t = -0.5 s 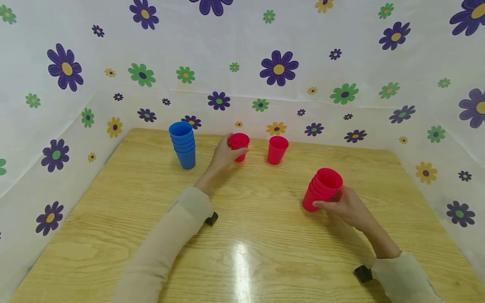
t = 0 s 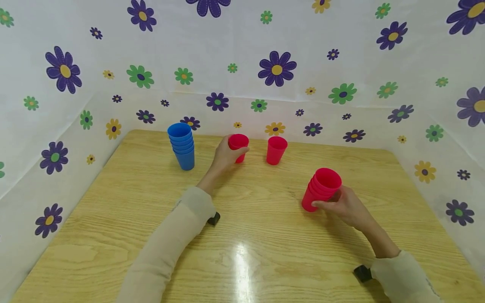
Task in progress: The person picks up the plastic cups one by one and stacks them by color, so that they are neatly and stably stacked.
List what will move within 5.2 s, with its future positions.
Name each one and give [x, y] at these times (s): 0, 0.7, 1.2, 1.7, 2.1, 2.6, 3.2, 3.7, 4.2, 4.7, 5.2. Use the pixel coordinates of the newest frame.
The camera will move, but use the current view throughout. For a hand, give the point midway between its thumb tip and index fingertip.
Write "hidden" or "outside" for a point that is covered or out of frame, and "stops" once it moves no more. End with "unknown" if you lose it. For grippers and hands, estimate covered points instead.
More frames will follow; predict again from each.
red plastic cup: [238, 148] [243, 148] [256, 149] [275, 155] [291, 154] [318, 155] [332, 163] [332, 168] [328, 179] stops
left hand: [242, 142] [247, 140] [262, 142] [280, 149] [297, 147] [321, 148] [337, 157] [338, 164] [334, 158] [312, 148] [279, 136]

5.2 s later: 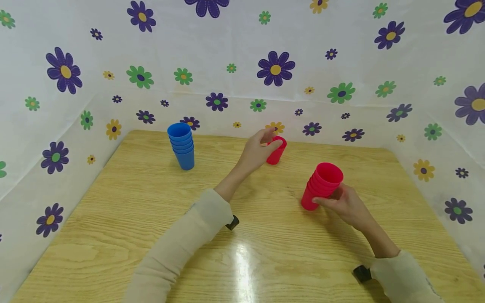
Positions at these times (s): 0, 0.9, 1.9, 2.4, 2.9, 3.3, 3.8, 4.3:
red plastic cup: [277, 151] [277, 151] [276, 151] [274, 154] [273, 158] [275, 162] [289, 169] [312, 169]
left hand: [278, 136] [272, 141] [278, 145] [276, 147] [278, 152] [280, 156] [294, 164] [318, 163]

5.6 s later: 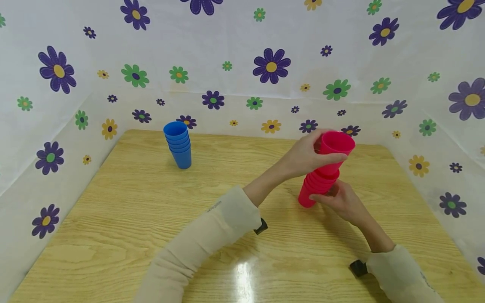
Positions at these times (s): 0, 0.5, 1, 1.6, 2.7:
red plastic cup: [333, 152] [332, 157] [330, 159] [326, 170] [315, 146]
stack of red plastic cups: [316, 187] [316, 187] [316, 187] [318, 183] [309, 160]
left hand: [337, 146] [335, 152] [334, 155] [324, 152] [257, 151]
right hand: [311, 187] [311, 188] [311, 188] [311, 187] [302, 164]

